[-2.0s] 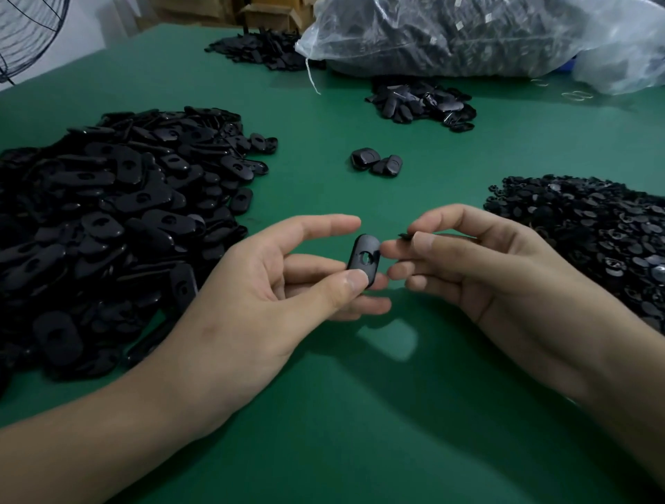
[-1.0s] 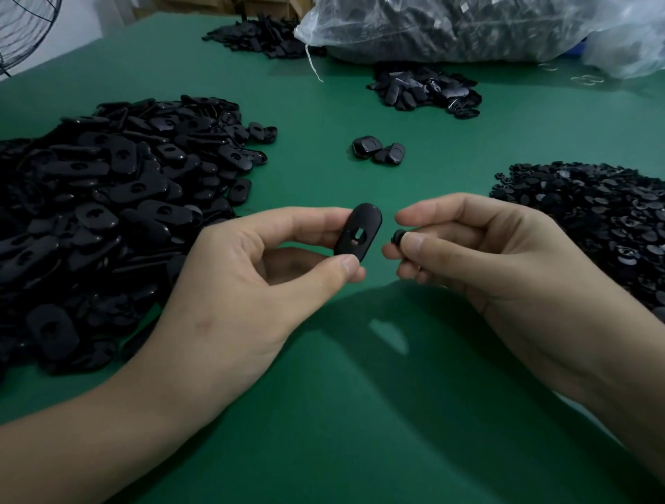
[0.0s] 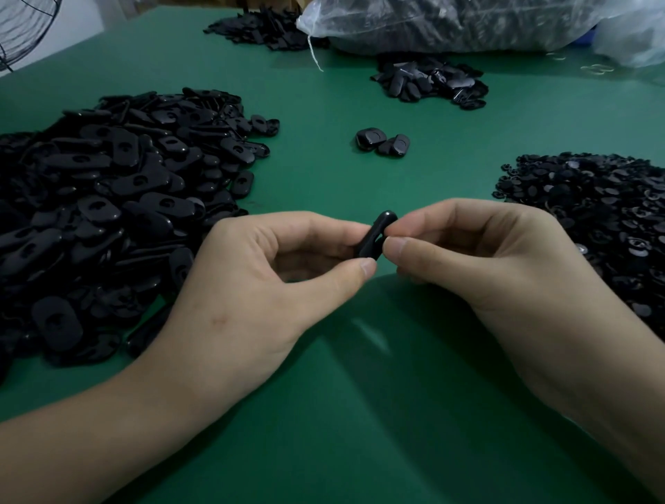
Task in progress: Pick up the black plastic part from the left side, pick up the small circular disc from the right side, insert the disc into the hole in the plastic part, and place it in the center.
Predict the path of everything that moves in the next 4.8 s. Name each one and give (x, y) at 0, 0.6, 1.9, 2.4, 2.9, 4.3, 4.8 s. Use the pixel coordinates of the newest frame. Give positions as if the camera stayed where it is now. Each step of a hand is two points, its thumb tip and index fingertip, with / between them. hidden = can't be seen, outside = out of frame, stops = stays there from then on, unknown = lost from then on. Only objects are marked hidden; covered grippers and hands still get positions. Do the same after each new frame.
black oval plastic part: (375, 236) (376, 237) (375, 236) (383, 250) (380, 250) (396, 128) (393, 139)
left hand: (378, 275)/(382, 237) (371, 260)/(376, 239) (375, 266)/(375, 240) (388, 262)/(382, 232) (391, 269)/(390, 257) (405, 145)/(411, 114) (312, 107)/(304, 91)
right hand: (392, 254)/(390, 245) (383, 249)/(387, 248) (381, 268)/(370, 248) (403, 280)/(379, 248) (391, 279)/(392, 255) (533, 154)/(508, 139) (551, 140)/(526, 127)

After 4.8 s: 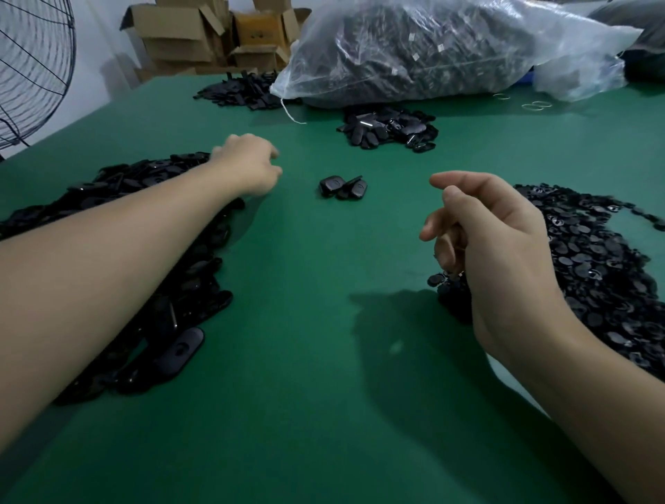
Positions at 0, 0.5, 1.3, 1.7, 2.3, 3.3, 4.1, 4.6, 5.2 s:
black oval plastic part: hidden hidden hidden (308, 207) (331, 293) (293, 311) (296, 280) (314, 266) (315, 269)
small black disc: hidden hidden hidden hidden hidden (333, 280) (329, 274) (325, 268) (322, 270)
left hand: (281, 164)/(274, 149) (263, 180)/(257, 183) (276, 195)/(270, 198) (303, 189)/(307, 198) (318, 310)/(342, 284) (322, 299)/(322, 299) (293, 294)/(323, 245) (308, 292)/(310, 249) (320, 303)/(318, 262)
right hand: (451, 190)/(431, 181) (480, 182)/(458, 172) (435, 241)/(445, 236) (429, 240)/(425, 246) (397, 259)/(403, 262) (337, 271)/(325, 288) (337, 277)/(331, 283) (332, 272)/(327, 278) (331, 274)/(328, 282)

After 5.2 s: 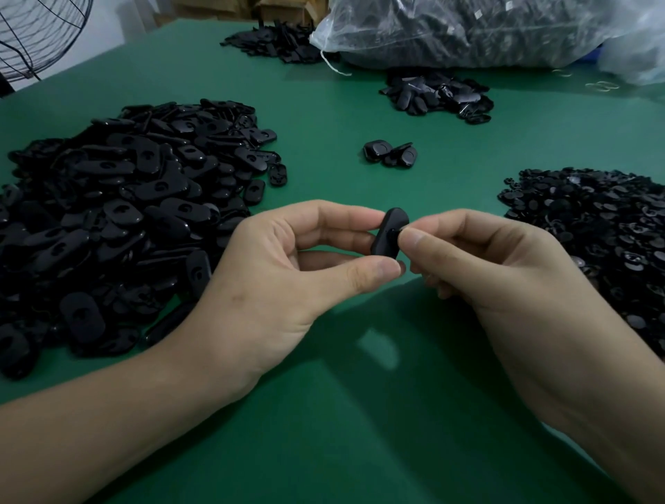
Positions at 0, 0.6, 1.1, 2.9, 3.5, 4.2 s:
black oval plastic part: (390, 234) (391, 243) (364, 231) (391, 258) (387, 257) (402, 255)
small black disc: (399, 235) (395, 241) hidden hidden hidden (405, 255)
left hand: (395, 273)/(391, 226) (386, 258)/(388, 236) (365, 241)/(362, 223) unknown
right hand: (412, 240)/(404, 251) (405, 244)/(413, 260) (388, 274)/(386, 271) (403, 279)/(419, 262) (399, 286)/(416, 264) (422, 234)/(411, 262)

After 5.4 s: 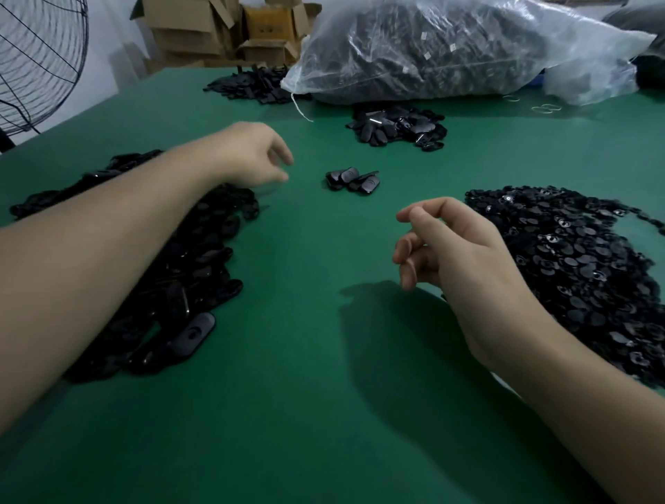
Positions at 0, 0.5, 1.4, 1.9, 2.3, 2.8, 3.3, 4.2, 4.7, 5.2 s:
black oval plastic part: (249, 209) (247, 204) (309, 260) (295, 270) (301, 270) (298, 261) (301, 261) (314, 265) (315, 266) (308, 259)
small black disc: hidden hidden hidden hidden (357, 260) (359, 254) (365, 248) (345, 264) (345, 263) hidden
left hand: (291, 176)/(293, 162) (260, 213)/(256, 202) (311, 243)/(335, 254) (321, 281)/(341, 238) (330, 287)/(340, 225) (333, 287)/(338, 228) (336, 286)/(336, 221) (338, 287)/(346, 237) (339, 292)/(348, 252) (322, 265)/(334, 240)
right hand: (414, 211)/(400, 223) (453, 194)/(436, 201) (431, 265)/(435, 265) (415, 257)/(421, 257) (368, 266)/(364, 259) (373, 266)/(354, 248) (378, 252)/(369, 245) (353, 274)/(349, 272) (351, 272)/(353, 276) (346, 270)/(337, 259)

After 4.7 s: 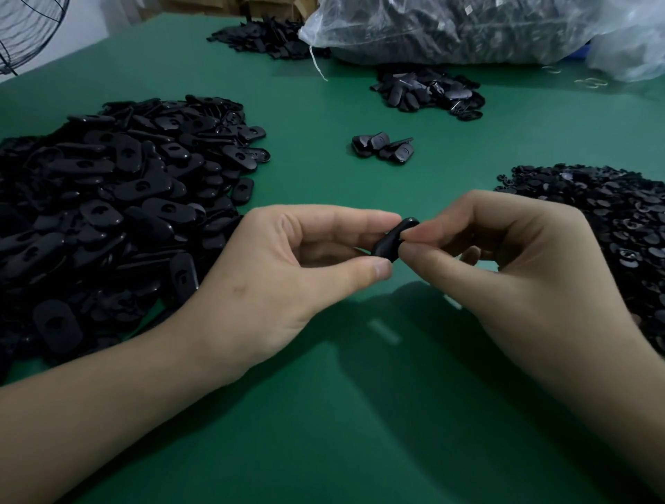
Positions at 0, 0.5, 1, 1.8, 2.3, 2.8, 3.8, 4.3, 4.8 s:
black oval plastic part: (394, 239) (386, 231) (397, 225) (403, 230) (404, 242) (397, 236) (398, 197) (391, 131) (390, 143)
left hand: (388, 275)/(401, 227) (372, 240)/(380, 211) (389, 251)/(403, 220) (403, 248)/(406, 222) unknown
right hand: (406, 252)/(411, 256) (401, 249)/(387, 235) (403, 248)/(406, 224) (411, 260)/(400, 248) (421, 273)/(410, 246) (403, 265)/(401, 251) (412, 226)/(398, 218) (414, 239)/(405, 223) (433, 220)/(437, 230)

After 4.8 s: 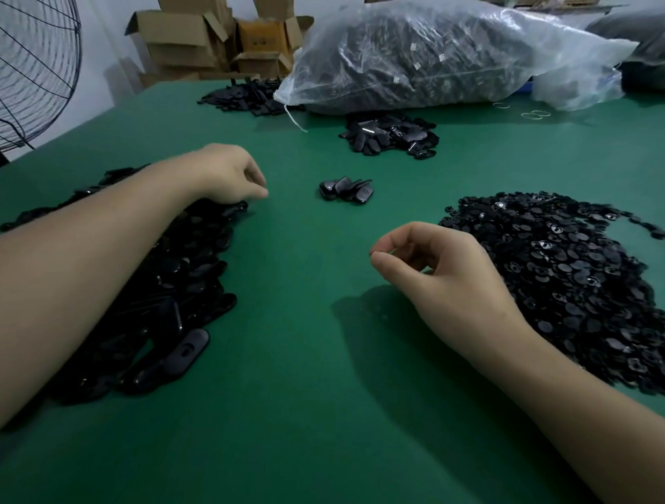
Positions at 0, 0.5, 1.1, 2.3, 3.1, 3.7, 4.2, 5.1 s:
black oval plastic part: hidden (242, 202) (335, 221) (338, 261) (340, 261) (341, 264) (338, 264) (339, 256)
left hand: (268, 190)/(264, 184) (244, 203)/(244, 198) (345, 224)/(352, 212) (334, 278)/(340, 245) (334, 279)/(342, 247) (335, 280)/(342, 248) (333, 280)/(340, 251) (332, 284)/(338, 265)
right hand: (375, 255)/(378, 264) (382, 249)/(383, 259) (375, 239)/(369, 260) (433, 254)/(448, 246) (424, 250)/(431, 252) (416, 257)/(429, 255) (354, 276)/(365, 271) (363, 266)/(365, 260)

